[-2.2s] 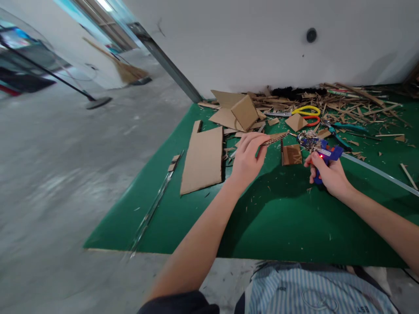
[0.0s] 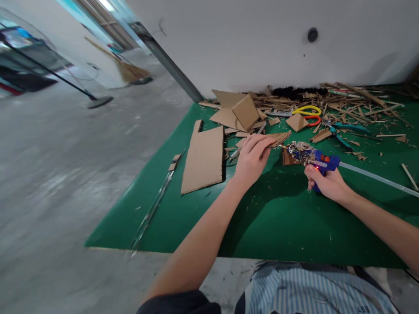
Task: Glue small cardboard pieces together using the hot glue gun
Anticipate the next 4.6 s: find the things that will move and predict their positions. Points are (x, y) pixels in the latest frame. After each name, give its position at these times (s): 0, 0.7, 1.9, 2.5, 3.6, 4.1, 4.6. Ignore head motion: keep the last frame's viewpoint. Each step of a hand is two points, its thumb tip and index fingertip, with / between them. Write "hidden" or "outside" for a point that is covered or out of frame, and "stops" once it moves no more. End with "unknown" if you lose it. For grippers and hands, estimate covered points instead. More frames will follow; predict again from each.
blue hot glue gun: (319, 161) (320, 159) (328, 151) (323, 152) (322, 156) (328, 153) (326, 153)
right hand: (302, 166)/(307, 176) (305, 163)/(304, 173) (312, 150)/(314, 166) (310, 152)/(308, 165) (306, 159)/(303, 168) (312, 151)/(309, 163) (310, 155)/(311, 165)

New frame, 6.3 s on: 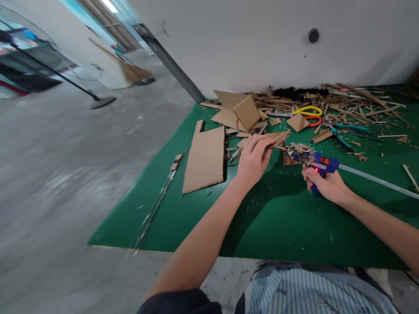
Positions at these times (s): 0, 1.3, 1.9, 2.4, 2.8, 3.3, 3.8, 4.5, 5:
blue hot glue gun: (319, 163) (328, 153) (326, 153) (322, 158) (320, 161) (328, 151) (327, 150) (325, 153) (322, 161)
right hand: (303, 168)/(303, 175) (312, 153)/(312, 166) (311, 154)/(312, 168) (306, 161)/(311, 173) (303, 166)/(307, 175) (313, 151)/(309, 163) (313, 150)/(310, 160) (310, 153)/(308, 165) (306, 164)/(304, 173)

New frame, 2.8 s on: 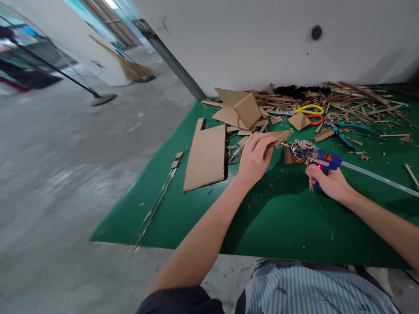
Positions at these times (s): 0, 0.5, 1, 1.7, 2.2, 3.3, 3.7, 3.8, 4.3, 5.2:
blue hot glue gun: (322, 160) (330, 150) (329, 149) (327, 152) (324, 160) (345, 136) (347, 135) (347, 135) hidden hidden
flat cardboard square with a small hole: (280, 136) (279, 137) (280, 137) (279, 137) (279, 137) (259, 125) (279, 136) (291, 145) (338, 125) (331, 133)
left hand: (269, 145)/(277, 141) (268, 145)/(275, 141) (270, 146)/(276, 142) (270, 146)/(276, 142) (269, 146)/(276, 142) (254, 129)/(248, 127) (269, 139)/(264, 133) (281, 148)/(274, 142) (289, 154)/(282, 138) (282, 152)/(284, 144)
right hand: (305, 164)/(308, 174) (315, 150)/(310, 161) (315, 149)/(311, 159) (312, 151)/(309, 163) (308, 162)/(305, 171) (344, 143)/(356, 126) (314, 166)/(317, 133) (304, 174)/(304, 150) (344, 134)/(344, 122) (343, 135)/(340, 132)

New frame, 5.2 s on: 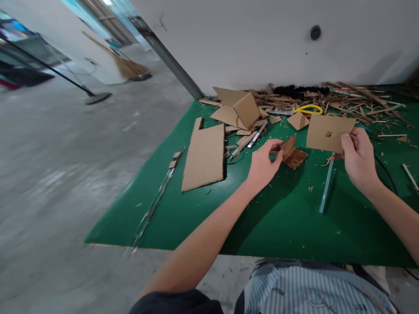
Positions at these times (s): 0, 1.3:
flat cardboard square with a small hole: (330, 133) (341, 126)
left hand: (281, 152)/(283, 144) (238, 121)/(236, 121)
right hand: (342, 135)/(339, 132) (351, 130)/(353, 129)

